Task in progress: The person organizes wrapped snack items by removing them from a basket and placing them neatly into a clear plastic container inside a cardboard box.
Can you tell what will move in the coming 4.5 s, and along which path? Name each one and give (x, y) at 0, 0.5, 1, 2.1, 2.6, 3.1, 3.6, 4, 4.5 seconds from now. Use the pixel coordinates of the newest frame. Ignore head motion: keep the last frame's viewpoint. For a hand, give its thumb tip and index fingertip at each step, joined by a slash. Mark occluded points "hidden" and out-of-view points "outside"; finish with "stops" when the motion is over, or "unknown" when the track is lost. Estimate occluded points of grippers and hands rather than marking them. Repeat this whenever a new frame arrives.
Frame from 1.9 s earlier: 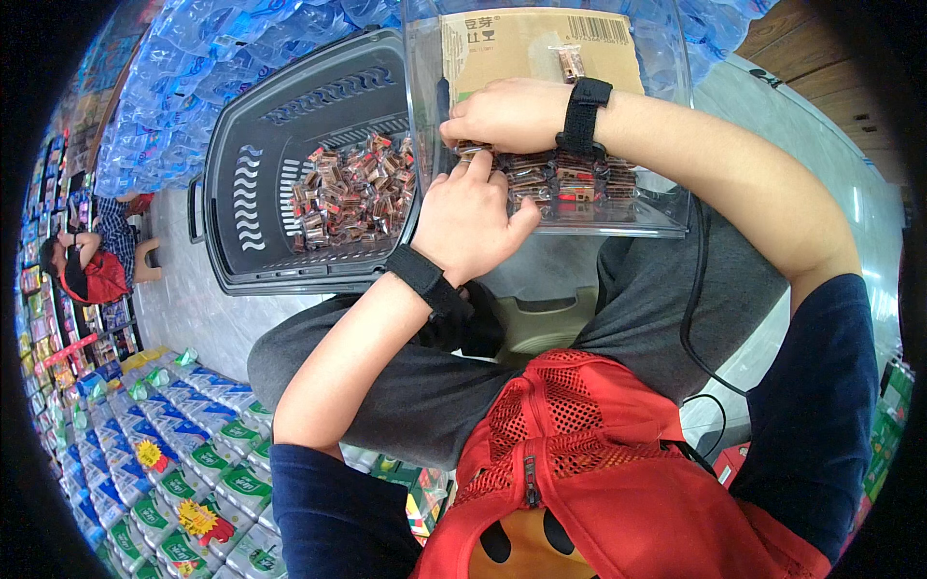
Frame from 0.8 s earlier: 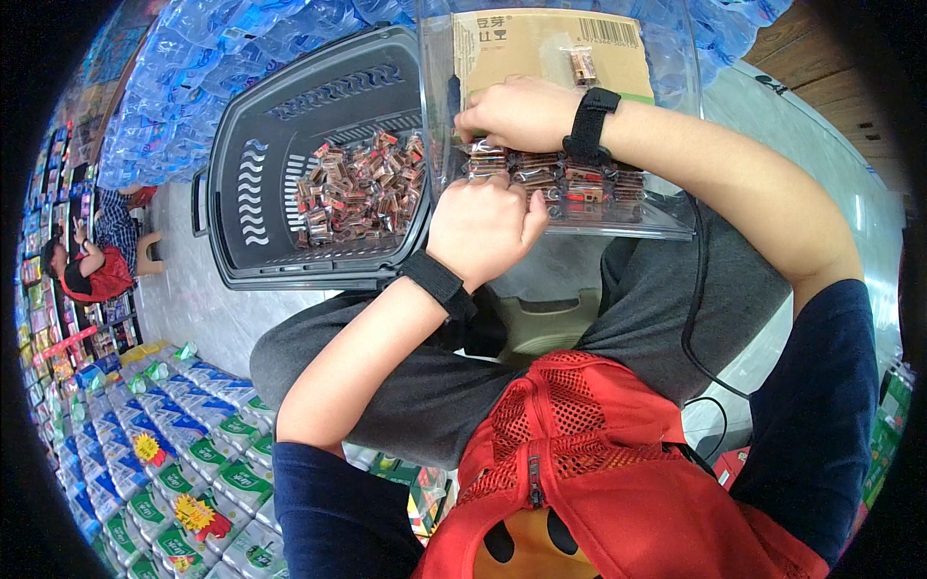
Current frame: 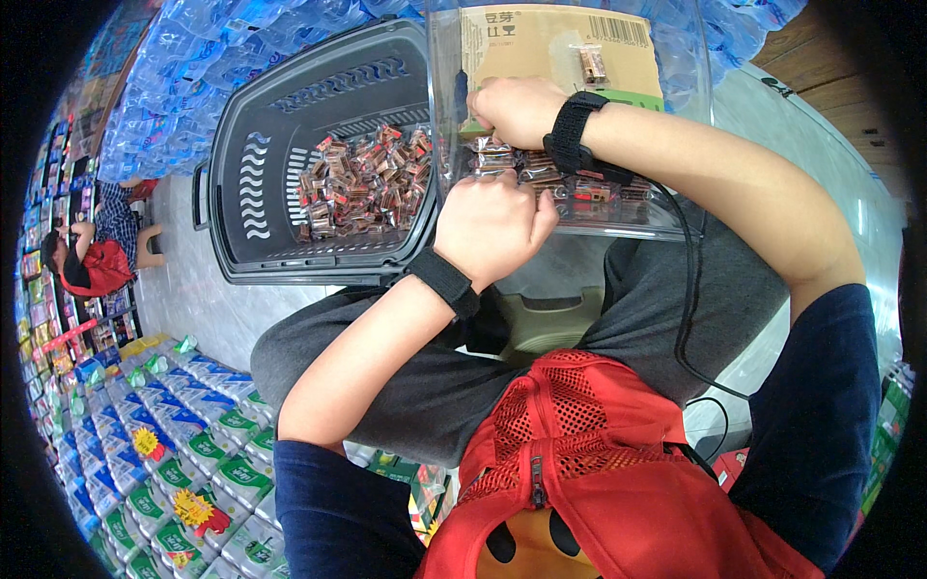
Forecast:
left hand: (544, 198)/(516, 210) (544, 198)/(516, 209) (544, 199)/(516, 212) (547, 200)/(518, 214) (546, 199)/(517, 216) (553, 242)/(529, 198) (547, 251)/(545, 197) (563, 244)/(560, 208) (565, 247)/(563, 214)
right hand: (502, 133)/(497, 122) (501, 136)/(496, 123) (499, 145)/(496, 124) (492, 125)/(482, 119) (493, 124)/(479, 116) (507, 149)/(500, 123) (509, 176)/(485, 134) stops

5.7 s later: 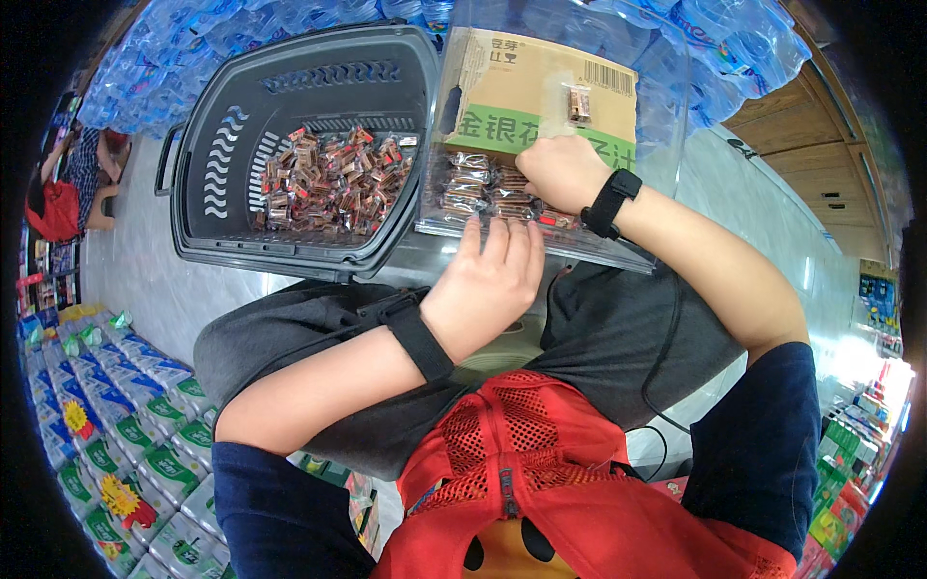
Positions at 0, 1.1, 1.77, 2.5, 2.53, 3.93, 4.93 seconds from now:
small wrapped brown snack with red label: (579, 104) (579, 104) (579, 104) (579, 104) (579, 104) (579, 104) (515, 137)
left hand: (517, 264)/(525, 225) (472, 134)/(477, 130) (440, 132)/(421, 112) (479, 126)/(473, 108) (489, 138)/(485, 123) (507, 248)/(510, 200) (507, 243)/(512, 195)
right hand: (533, 188)/(541, 175) (546, 214)/(536, 182) (533, 211)/(535, 190) (543, 197)/(546, 189) (542, 197)/(546, 189) (536, 190)/(511, 191) (521, 123)/(507, 133)

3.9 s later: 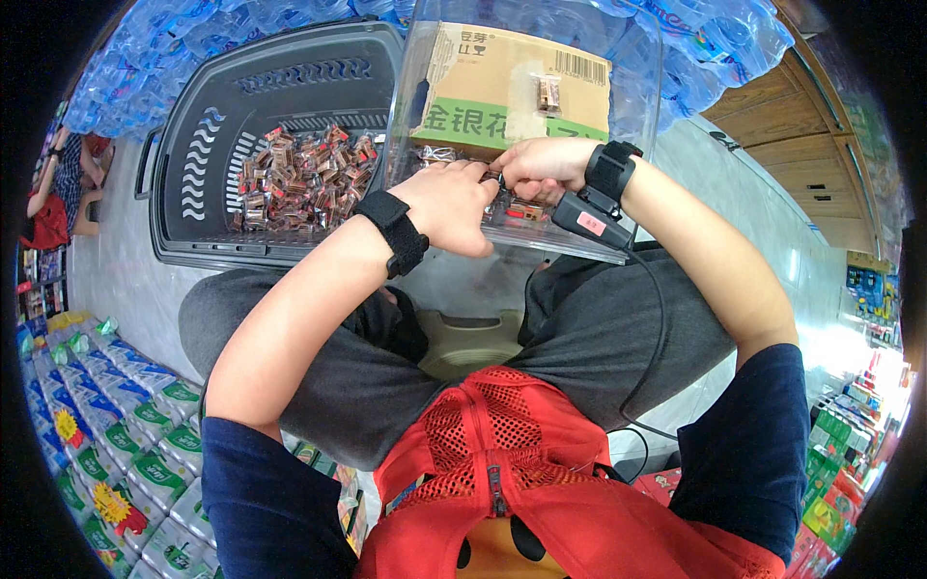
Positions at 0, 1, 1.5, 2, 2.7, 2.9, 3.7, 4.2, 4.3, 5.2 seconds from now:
small wrapped brown snack with red label: (549, 94) (481, 129) (491, 150) (489, 155) hidden hidden hidden hidden hidden hidden
left hand: (477, 243)/(480, 194) (477, 237)/(482, 189) (475, 240)/(481, 190) (475, 240)/(481, 189) (476, 235)/(487, 188) (477, 235)/(487, 192) (484, 236)/(482, 197) (463, 240)/(489, 185) (436, 242)/(463, 178) (453, 242)/(476, 170)
right hand: (506, 183)/(483, 185) (488, 115)/(475, 126) (504, 159)/(506, 139) (499, 154)/(499, 141) (482, 156)/(479, 140) (483, 155)/(479, 139) (488, 153)/(484, 141) (465, 177)/(468, 166) (435, 163)/(437, 157) (435, 150)/(433, 139)

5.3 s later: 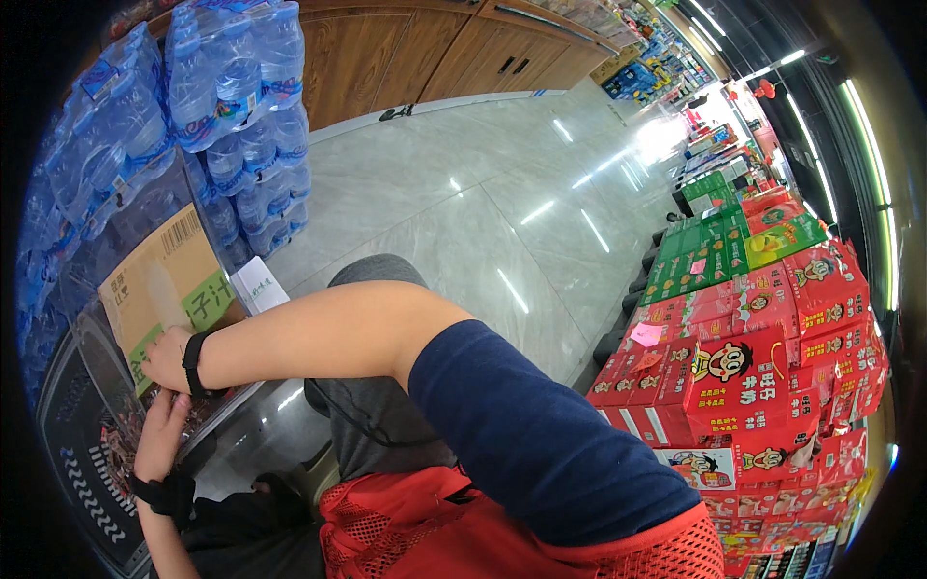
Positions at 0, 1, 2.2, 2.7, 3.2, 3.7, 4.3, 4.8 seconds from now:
left hand: (186, 399)/(183, 377) (193, 397)/(185, 407) (225, 420)/(194, 395) (236, 412)/(211, 394) stops
right hand: (166, 378)/(158, 367) (184, 365)/(182, 359) (196, 355)/(173, 337) (194, 357)/(172, 339) (192, 353)/(170, 338) (193, 345)/(178, 338) stops

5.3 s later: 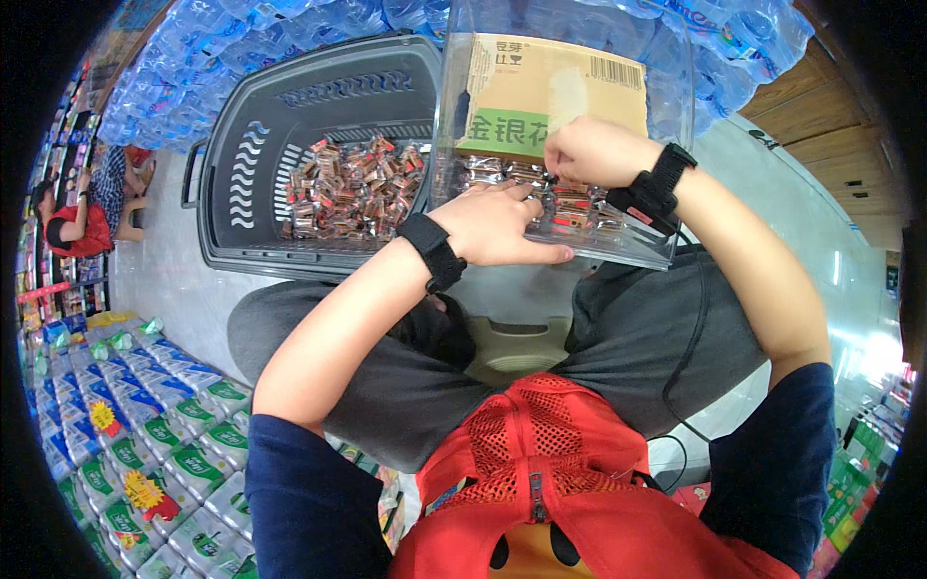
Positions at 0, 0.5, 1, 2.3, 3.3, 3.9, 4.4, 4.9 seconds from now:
handful of wrapped brown snacks: hidden hidden hidden hidden hidden (394, 133) (526, 182) (522, 182)
left hand: (556, 257)/(529, 211) (558, 262)/(530, 221) (375, 163)/(365, 172) (411, 228)/(402, 222) (412, 232)/(408, 225) (416, 137)/(419, 121) (536, 186)/(533, 168) (531, 193)/(526, 175)
right hand: (563, 171)/(562, 167) (585, 219)/(589, 195) (585, 227)/(600, 211) (573, 240)/(581, 219) (588, 234)/(592, 195) (596, 233)/(566, 185) (588, 228)/(579, 200) (605, 200)/(601, 194)

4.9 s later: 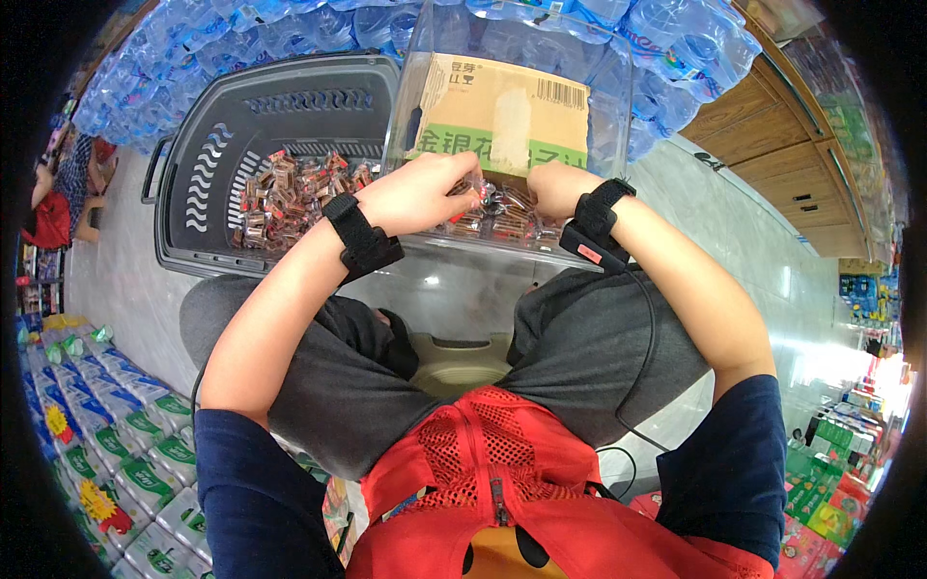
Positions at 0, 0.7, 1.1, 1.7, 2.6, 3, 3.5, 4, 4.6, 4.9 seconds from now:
handful of wrapped brown snacks: (466, 190) (464, 190) (461, 189) (471, 190) (512, 200) (513, 196) (546, 199) (537, 200) (535, 199) (530, 198)
left hand: (475, 199)/(471, 183) (469, 202)/(466, 185) (470, 195)/(467, 177) (478, 201)/(477, 183) (510, 221)/(503, 196) (508, 216)/(507, 190) (479, 212)/(505, 207) (481, 214)/(502, 208) (487, 215)/(514, 208) (487, 215)/(515, 208)
right hand: (547, 211)/(542, 206) (535, 207)/(528, 203) (525, 228)/(521, 211) (524, 236)/(512, 207) (540, 213)/(530, 209) (520, 223)/(523, 207) (562, 201)/(569, 188) (560, 199)/(563, 192) (555, 204)/(557, 192) (542, 222)/(552, 197)

